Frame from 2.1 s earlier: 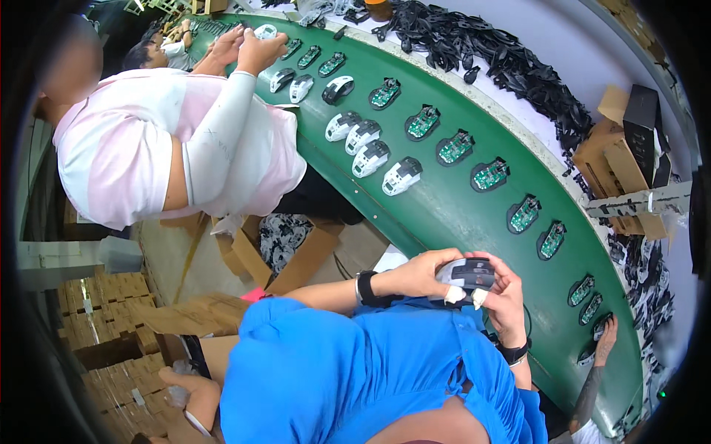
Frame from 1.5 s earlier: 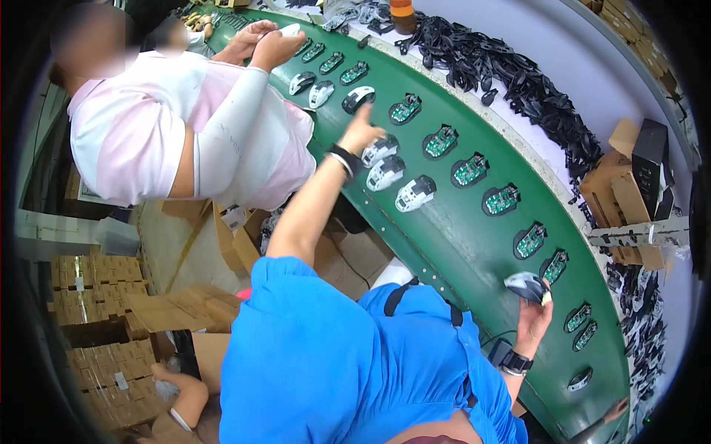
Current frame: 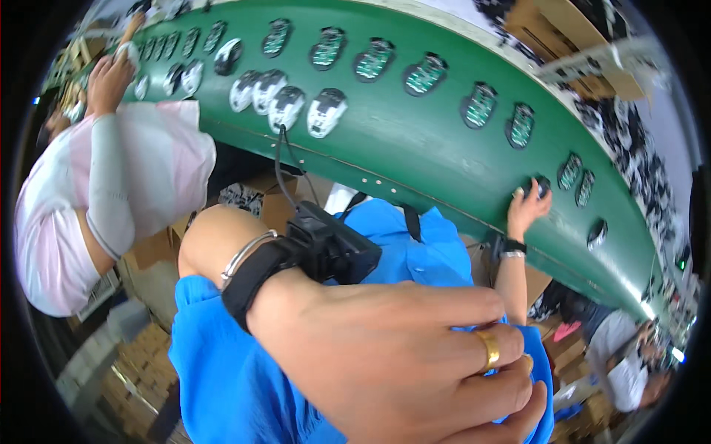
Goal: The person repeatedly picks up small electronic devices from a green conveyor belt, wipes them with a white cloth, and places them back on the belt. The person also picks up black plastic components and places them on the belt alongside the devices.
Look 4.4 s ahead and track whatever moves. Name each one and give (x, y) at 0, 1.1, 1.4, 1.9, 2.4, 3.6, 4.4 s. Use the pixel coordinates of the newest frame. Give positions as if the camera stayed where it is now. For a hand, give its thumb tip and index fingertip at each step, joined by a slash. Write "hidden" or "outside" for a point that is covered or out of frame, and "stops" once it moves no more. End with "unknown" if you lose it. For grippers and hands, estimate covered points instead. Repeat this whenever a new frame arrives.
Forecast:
grey and black mouse shell: (540, 186) (574, 216) stops
grey and black mouse shell: (327, 112) (354, 135) (361, 121) (400, 88) (391, 92) (406, 125) (369, 60)
black plastic side panel: hidden (504, 6) (468, 27) (420, 77) (404, 79) hidden hidden
left hand: (481, 402)/(519, 385) (358, 134)/(331, 110) (362, 113)/(339, 99) (392, 61)/(392, 56) (403, 134)/(378, 80) (400, 108)/(421, 108) (357, 44)/(398, 27)
right hand: (519, 191)/(535, 179) outside/(500, 1) (472, 36)/(472, 36) (422, 98)/(430, 96) (400, 100)/(396, 89) outside (450, 63)/(443, 41)

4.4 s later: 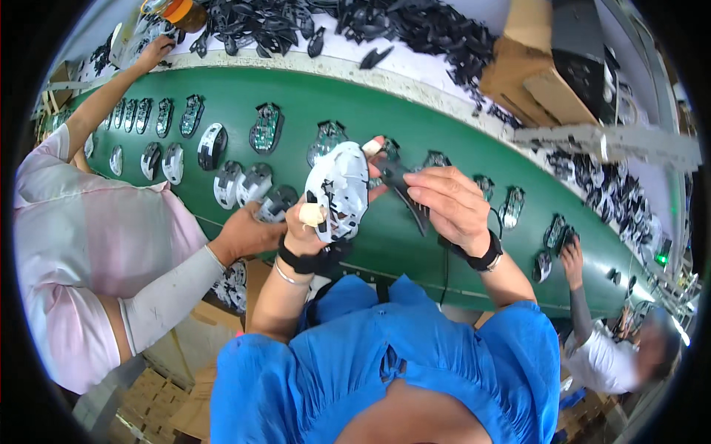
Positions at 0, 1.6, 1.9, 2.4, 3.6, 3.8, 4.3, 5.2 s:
grey and black mouse shell: (337, 191) (375, 226) (361, 234) (355, 252) (529, 256) (534, 263) stops
grey and black mouse shell: (319, 232) (319, 232) (319, 232) (319, 232) (342, 234) (347, 231) (314, 219) (319, 215)
black plastic side panel: (404, 191) (385, 222) (373, 228) (360, 264) hidden hidden hidden hidden
left hand: (324, 207)/(366, 148) (348, 212)/(374, 193) (364, 229)/(364, 210) (363, 257)/(364, 224) (336, 250)/(328, 215) (334, 244)/(342, 216) (293, 225)/(319, 203) (309, 233)/(289, 205)
right hand: (420, 198)/(414, 185) (390, 233)/(402, 210) (374, 255)/(382, 226) (378, 251)/(364, 213) (525, 254)/(539, 265) (517, 217)/(538, 213) (449, 174)/(451, 168) (429, 230)/(429, 221)

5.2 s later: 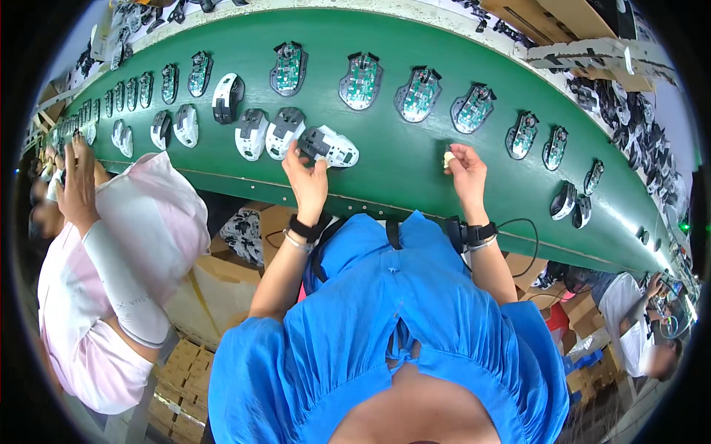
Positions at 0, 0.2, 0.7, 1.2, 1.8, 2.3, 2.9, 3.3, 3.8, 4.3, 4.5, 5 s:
grey and black mouse shell: (329, 147) (342, 147) (357, 150) (386, 190) (421, 200) (421, 204) (363, 132) (335, 137) (341, 154) stops
small black plastic piece: (449, 151) (439, 154) (414, 161) (414, 161) (414, 161) (417, 159) hidden hidden hidden hidden hidden hidden
small black plastic piece: hidden hidden hidden hidden hidden hidden hidden hidden (491, 34) (588, 190) (582, 183) (554, 183)
left hand: (319, 166)/(295, 140) (318, 161)/(326, 127) (343, 166)/(345, 135) (369, 206)/(377, 175) (398, 209)/(414, 182) (398, 218)/(414, 187) (365, 158)/(355, 119) (324, 163)/(324, 125) (317, 169)/(337, 138) (324, 168)/(343, 139) (323, 167)/(343, 137) (321, 165)/(340, 134)
right hand: (449, 157)/(449, 147) (445, 157)/(441, 147) (436, 173)/(437, 158) (501, 178)/(508, 172) (554, 204)/(569, 203) (423, 168)/(423, 151) (446, 39)/(432, 37) (438, 4)/outside (497, 47)/(498, 44) (584, 188)/(586, 186) (578, 184)/(580, 180) (551, 189)/(553, 185)

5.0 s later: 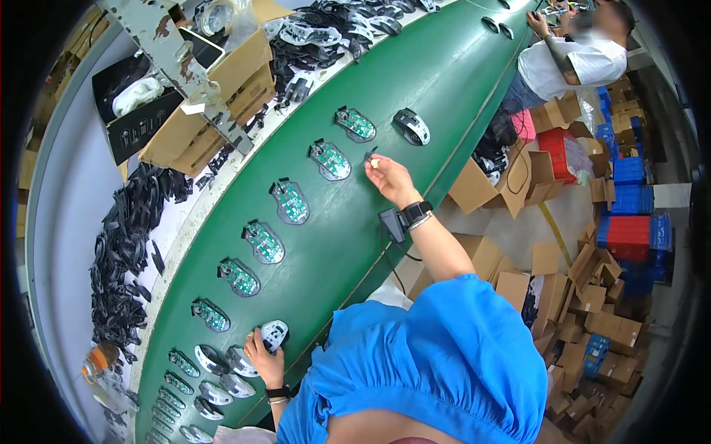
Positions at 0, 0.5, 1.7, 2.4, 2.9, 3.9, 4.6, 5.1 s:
grey and black mouse shell: (411, 125) (410, 122) (248, 272) hidden hidden hidden hidden hidden
grey and black mouse shell: (271, 335) (274, 335) (280, 323) (265, 359) (300, 334) (270, 283) (270, 280) (285, 288)
black plastic side panel: hidden hidden hidden hidden hidden hidden (186, 175) (308, 250)
left hand: (275, 352)/(257, 332) (277, 350)/(259, 330) (287, 334)/(267, 317) (285, 366)/(258, 359) (316, 348)/(292, 335) (276, 298)/(265, 274) (289, 276)/(256, 281) (299, 289)/(272, 289)
right hand: (375, 160)/(374, 154) (418, 117)/(417, 117) (242, 256)/(238, 265) (146, 436)/(153, 437) (190, 346)/(186, 340) (208, 203)/(206, 199) (179, 175)/(177, 172) (319, 247)/(318, 241)

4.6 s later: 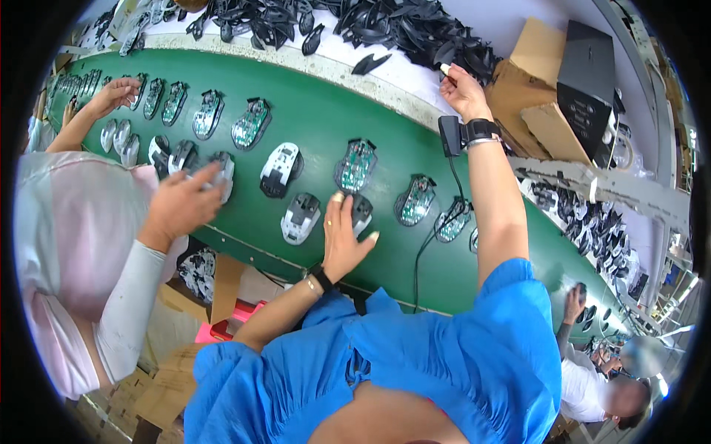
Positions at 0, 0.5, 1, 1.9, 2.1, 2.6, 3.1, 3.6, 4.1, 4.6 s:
grey and black mouse shell: (357, 214) (354, 241) (376, 273) (387, 280) (387, 274) (414, 264) (418, 315) (448, 345) (475, 292) (507, 302)
grey and black mouse shell: hidden (250, 209) (250, 209) (250, 209) (250, 209) (250, 209) (250, 209) (250, 209) (250, 209) (264, 213)
black plastic side panel: (447, 75) (392, 237) (392, 268) (399, 253) (398, 248) (422, 242) (414, 301) (440, 333) hidden hidden
left hand: (367, 233)/(353, 198) (356, 248)/(345, 217) (372, 234)/(371, 218) (386, 232)/(389, 215) (387, 227)/(388, 213) (408, 269)/(400, 227) (398, 322)/(406, 274) (435, 354)/(443, 315) (424, 310)/(439, 277) (265, 231)/(245, 208)
right hand: (446, 68)/(447, 63) (399, 249)/(403, 245) (401, 267)/(404, 267) (406, 261)/(412, 260) (409, 254)/(410, 248) (424, 251)/(424, 248) (426, 301)/(430, 270) (453, 325)/(455, 295) (478, 282)/(491, 275) (480, 241)/(495, 227)

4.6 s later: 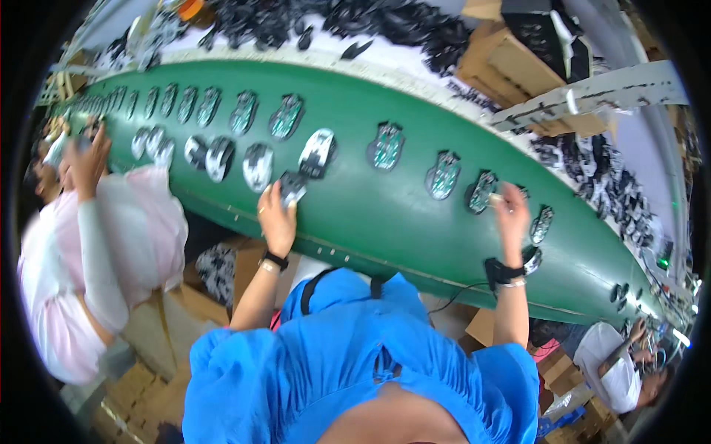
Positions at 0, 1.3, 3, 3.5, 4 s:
white and black mouse shell: (317, 152) (331, 158) (387, 263) (430, 227) (522, 250)
black plastic side panel: hidden (402, 172) (401, 274) hidden hidden
left hand: (293, 205)/(275, 182) (337, 173)/(315, 151) (380, 292)/(392, 232) (432, 256)/(428, 212) (305, 206)/(276, 176)
right hand: (495, 199)/(506, 185) (423, 180)/(419, 175) (409, 272)/(415, 221) (444, 246)/(454, 223) (514, 243)/(548, 246)

